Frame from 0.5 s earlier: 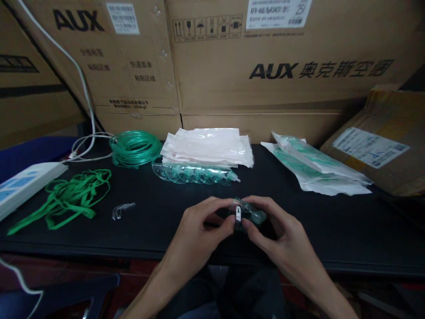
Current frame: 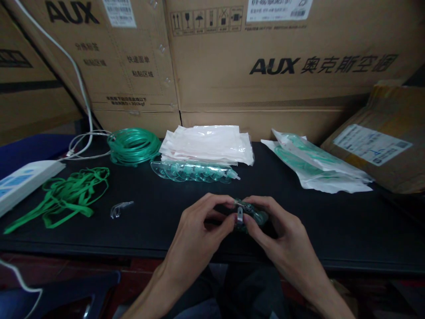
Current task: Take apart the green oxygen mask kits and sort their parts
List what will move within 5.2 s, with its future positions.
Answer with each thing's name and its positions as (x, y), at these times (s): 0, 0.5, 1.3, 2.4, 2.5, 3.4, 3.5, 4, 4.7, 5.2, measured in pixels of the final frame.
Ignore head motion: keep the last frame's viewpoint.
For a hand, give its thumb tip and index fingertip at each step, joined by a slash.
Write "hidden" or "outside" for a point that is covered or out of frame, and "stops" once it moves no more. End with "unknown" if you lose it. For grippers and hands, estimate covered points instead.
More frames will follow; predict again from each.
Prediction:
clear green oxygen mask: (251, 214) (254, 213) (252, 215) (253, 216) (253, 216) (248, 224) (249, 223) (251, 218) (248, 220) (245, 220)
metal nose clip: (240, 215) (242, 211) (243, 212) (244, 215) (245, 215) (241, 212) (244, 216) (235, 213) (224, 204) (217, 201)
left hand: (235, 215)/(235, 207) (243, 221)/(245, 223) (243, 221)/(246, 224) (242, 222)/(245, 226) (242, 224)/(245, 226) (239, 222)/(246, 206) (245, 229)/(246, 205) (240, 224)/(238, 205) (228, 211)/(234, 195) (222, 205)/(219, 200)
right hand: (245, 215)/(242, 207) (247, 214)/(244, 209) (246, 217)/(242, 214) (245, 219)/(237, 215) (245, 219)/(238, 216) (247, 209)/(246, 204) (248, 208)/(244, 204) (243, 222)/(238, 199) (239, 219)/(235, 210) (241, 218)/(236, 210)

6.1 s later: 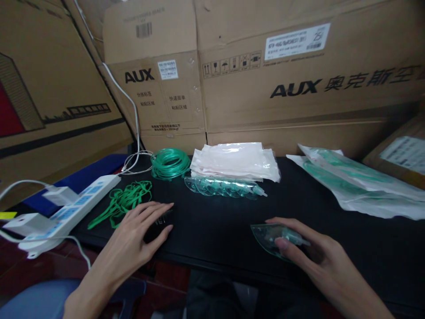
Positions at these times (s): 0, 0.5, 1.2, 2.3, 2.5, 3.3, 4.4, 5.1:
clear green oxygen mask: (274, 239) (275, 228) (281, 200) (258, 189) (257, 188) (263, 190) stops
white and clear packaging pouch: (357, 175) (357, 175) (357, 175) (357, 175) (357, 175) (348, 159) (250, 119) (266, 127)
coiled green oxygen tube: hidden hidden hidden hidden hidden hidden (259, 118) (274, 133)
clear green oxygen mask with nose clip: hidden hidden hidden hidden hidden hidden (227, 106) (245, 115)
left hand: (172, 229)/(173, 205) (265, 217)/(266, 229) (254, 216)/(260, 212) (243, 212)/(243, 190) (244, 209)/(245, 191) (258, 218)/(268, 218) (269, 132)/(263, 128) (273, 160)/(268, 143)
right hand: (273, 236)/(265, 227) (273, 240)/(272, 213) (278, 200)/(278, 189) (256, 189)/(252, 180) (257, 188)/(252, 178) (381, 164)/(375, 166) (304, 149)/(305, 149) (304, 153)/(296, 153)

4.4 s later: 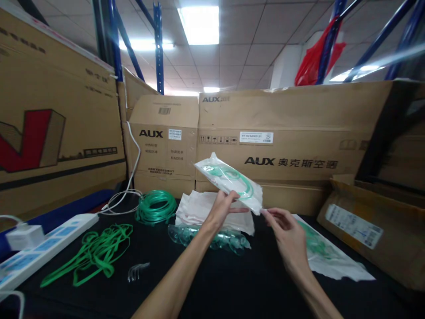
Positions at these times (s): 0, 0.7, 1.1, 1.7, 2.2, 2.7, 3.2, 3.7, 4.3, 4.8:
white and clear packaging pouch: (230, 182) (241, 189) (243, 191) (249, 198) (246, 195) (229, 193) (223, 209) (216, 206) stops
coiled green oxygen tube: (236, 183) (246, 195) (252, 200) (258, 206) (263, 207) (326, 210) (353, 213) (374, 194) (371, 160) (375, 212)
clear green oxygen mask with nose clip: (214, 171) (227, 179) (229, 183) (235, 195) (233, 195) (248, 206) (264, 224) (272, 232) (272, 232) (279, 255)
green elastic strap: hidden hidden hidden hidden hidden (257, 209) (273, 232) (275, 237) (275, 237) (281, 259)
left hand: (241, 195)/(239, 190) (244, 217)/(242, 202) (232, 204)/(229, 201) (226, 187)/(229, 195) (218, 189)/(222, 194) (209, 189)/(206, 186) (215, 194)/(210, 179) (228, 216)/(225, 207) (217, 208)/(214, 201) (277, 248)/(281, 238)
right hand: (264, 211)/(267, 210) (265, 213)/(262, 212) (265, 212)/(266, 211) (277, 207)/(267, 206) (279, 208)/(273, 206) (353, 218)/(344, 219) (378, 223)/(366, 226) (405, 205)/(387, 204) (412, 162)/(405, 156) (413, 208)/(404, 205)

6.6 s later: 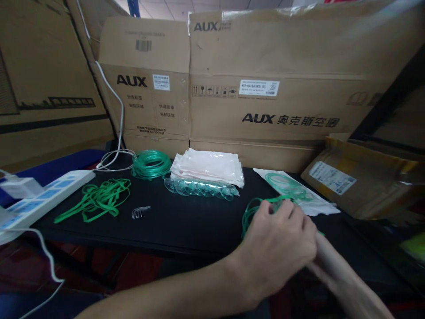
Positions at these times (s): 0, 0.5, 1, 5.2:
coiled green oxygen tube: (256, 213) (266, 224) (261, 233) (247, 216)
clear green oxygen mask with nose clip: (278, 220) (304, 238) (287, 225) hidden
green elastic strap: (279, 200) (322, 245) (301, 224) hidden
left hand: (305, 230)/(303, 222) (312, 292)/(296, 271) (260, 259)/(255, 251) (246, 234)/(240, 235)

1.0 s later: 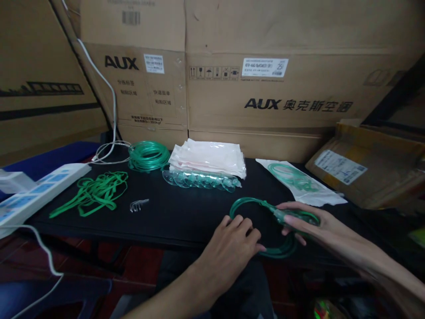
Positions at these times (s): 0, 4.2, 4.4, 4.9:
coiled green oxygen tube: (263, 226) (249, 208) stops
clear green oxygen mask with nose clip: (297, 220) hidden (259, 233) (237, 230)
green elastic strap: (307, 216) hidden (251, 254) (230, 245)
left hand: (262, 251)/(257, 243) (248, 229)/(242, 229) (243, 234)/(236, 236) (233, 219)/(228, 229)

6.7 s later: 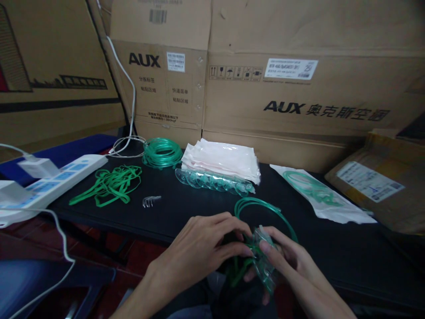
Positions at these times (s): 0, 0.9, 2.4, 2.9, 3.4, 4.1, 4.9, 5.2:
clear green oxygen mask with nose clip: (263, 255) (272, 249) hidden hidden hidden (259, 224) (257, 229) (258, 232)
green elastic strap: (238, 269) (245, 263) (213, 252) (124, 168) (120, 183) hidden hidden hidden
left hand: (251, 254)/(252, 239) (254, 251)/(257, 250) (224, 249)/(214, 252) (123, 155)/(122, 162) (119, 176)/(115, 179) (196, 207)/(191, 203) (245, 230)/(246, 231) (246, 232)/(247, 230)
right hand: (256, 242)/(245, 241) (273, 235)/(262, 232) unknown

